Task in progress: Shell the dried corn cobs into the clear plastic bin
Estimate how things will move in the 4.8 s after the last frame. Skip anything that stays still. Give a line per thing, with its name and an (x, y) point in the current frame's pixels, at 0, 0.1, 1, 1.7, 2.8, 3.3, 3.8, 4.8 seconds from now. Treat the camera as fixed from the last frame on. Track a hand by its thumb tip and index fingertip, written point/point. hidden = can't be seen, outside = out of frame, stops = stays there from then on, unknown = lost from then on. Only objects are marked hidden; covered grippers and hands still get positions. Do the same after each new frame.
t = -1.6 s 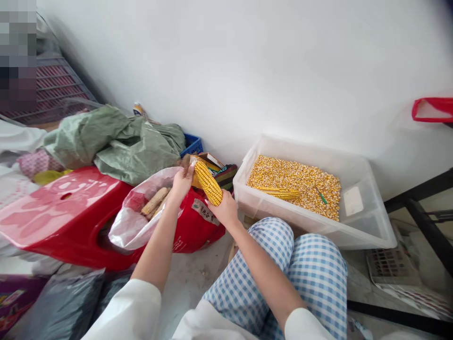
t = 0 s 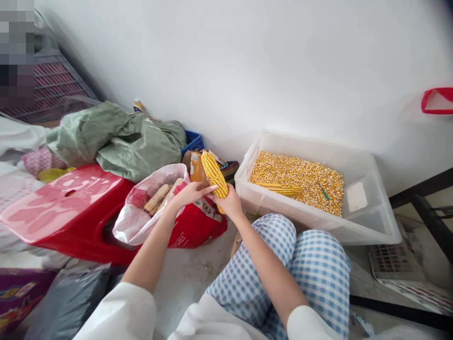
thick dried yellow corn cob: (214, 176) (214, 177) (224, 177) (215, 185) (217, 181) (217, 181) (213, 193) (223, 188)
left hand: (209, 184)/(204, 188) (214, 192)/(208, 194) (221, 192)/(215, 193) (200, 149)/(201, 161) (216, 168)/(210, 175) (186, 157)/(186, 166) (211, 203)/(202, 203) (201, 179)/(200, 190)
right hand: (212, 198)/(222, 187) (212, 199)/(221, 187) (231, 182)/(224, 180) (218, 191)/(216, 186) (218, 196)/(228, 181) (216, 197)/(227, 183) (216, 194)/(215, 191) (228, 187)/(218, 186)

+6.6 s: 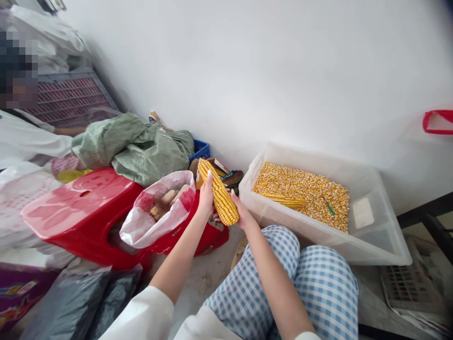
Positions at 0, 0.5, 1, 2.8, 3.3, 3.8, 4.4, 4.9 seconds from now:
thick dried yellow corn cob: (219, 193) (220, 192) (251, 176) (342, 177) (330, 187) (428, 136) (357, 170) (374, 153)
slender dried yellow corn cob: (285, 200) (285, 200) (285, 200) (292, 188) (309, 132) (293, 192) (301, 172) (300, 177)
left hand: (210, 176)/(222, 180) (205, 176)/(209, 183) (190, 165)/(182, 150) (280, 192)/(277, 190) (303, 147)/(297, 146) (286, 200)/(282, 196) (293, 181)/(286, 178) (292, 187)/(283, 183)
right hand: (230, 194)/(222, 194) (225, 197)/(217, 198) (258, 183)/(243, 186) (333, 187)/(340, 184) (325, 200)/(330, 196) (388, 155)/(393, 153) (356, 183)/(369, 177) (367, 176)/(384, 168)

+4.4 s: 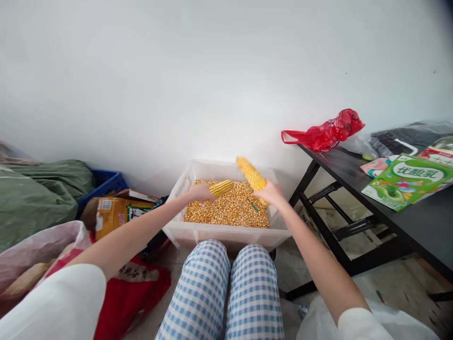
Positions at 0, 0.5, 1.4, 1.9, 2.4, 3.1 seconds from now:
thick dried yellow corn cob: (253, 178) (257, 165) (257, 187) (235, 191) (249, 193) (246, 201)
slender dried yellow corn cob: (218, 190) (217, 195) (227, 192) (223, 196) (212, 183) (210, 182)
left hand: (215, 199)/(210, 197) (214, 205)/(207, 203) (206, 194)/(216, 187) (227, 189)/(232, 195) (208, 186)/(218, 191) (216, 194)/(213, 189)
right hand: (254, 189)/(261, 182) (257, 183)/(265, 174) (260, 193)/(252, 193) (231, 199)/(228, 196) (244, 199)/(243, 198) (243, 203)/(242, 205)

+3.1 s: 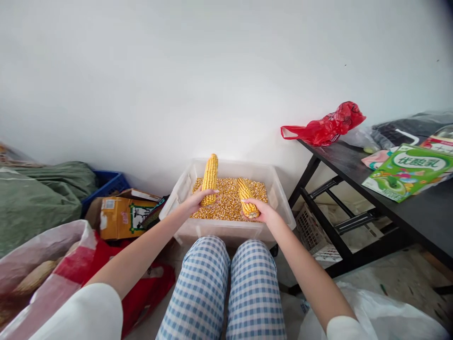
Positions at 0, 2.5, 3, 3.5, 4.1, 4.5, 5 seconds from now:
thick dried yellow corn cob: (247, 198) (260, 138) (310, 91) (321, 76) (290, 106) (238, 189) (202, 195)
slender dried yellow corn cob: (210, 179) (224, 174) (220, 177) (214, 174) (212, 171) (214, 190) (215, 155)
left hand: (216, 192)/(214, 187) (218, 187)/(211, 178) (217, 184)/(211, 175) (212, 180)/(205, 171) (209, 175)/(201, 169) (214, 186)/(208, 183) (209, 158)/(216, 160)
right hand: (243, 200)/(243, 202) (255, 172)/(269, 151) (266, 157)/(282, 133) (276, 139)/(301, 111) (267, 148)/(292, 128) (239, 193)/(242, 189) (238, 160)/(225, 162)

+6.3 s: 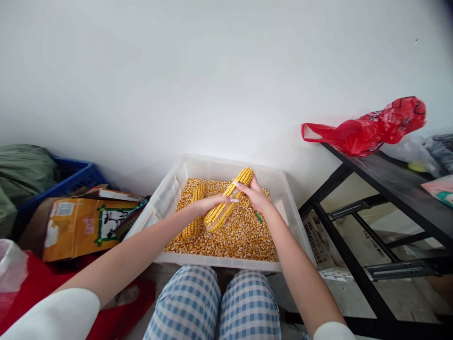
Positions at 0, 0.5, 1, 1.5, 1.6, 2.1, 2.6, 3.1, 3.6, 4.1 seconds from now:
slender dried yellow corn cob: (229, 199) (230, 200) (230, 200) (229, 200) (228, 200) (220, 187) (217, 194) (214, 192) stops
left hand: (235, 201)/(236, 209) (237, 204)/(241, 201) (238, 205)/(242, 202) (233, 208)/(239, 202) (233, 208)/(238, 203) (222, 177)/(232, 182) (218, 175)/(223, 176) (214, 173)/(219, 175) stops
right hand: (238, 185)/(241, 173) (238, 184)/(242, 175) (236, 185)/(242, 179) (235, 187)/(244, 176) (235, 187)/(244, 175) (238, 178)/(233, 176) (220, 190)/(220, 180) (220, 187)/(215, 183) (221, 188)/(215, 184) (217, 191)/(213, 183)

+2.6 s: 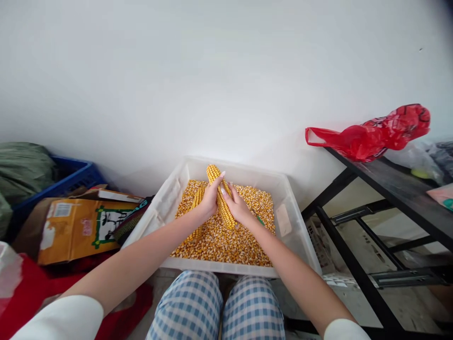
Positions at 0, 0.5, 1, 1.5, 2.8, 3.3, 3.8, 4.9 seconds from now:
slender dried yellow corn cob: (221, 196) (218, 195) (217, 195) (215, 197) (211, 190) (208, 191) (205, 188) (206, 185)
left hand: (223, 177)/(227, 178) (219, 176)/(223, 178) (219, 175)/(222, 178) (217, 175)/(220, 178) (208, 168)/(217, 175) (206, 169)/(214, 176) (200, 165)/(210, 173) unknown
right hand: (224, 192)/(224, 183) (225, 190)/(219, 186) (226, 190)/(219, 187) (222, 194)/(217, 185) (225, 191)/(215, 187) (221, 199)/(216, 191) (219, 200)/(218, 187) (218, 207)/(211, 200)

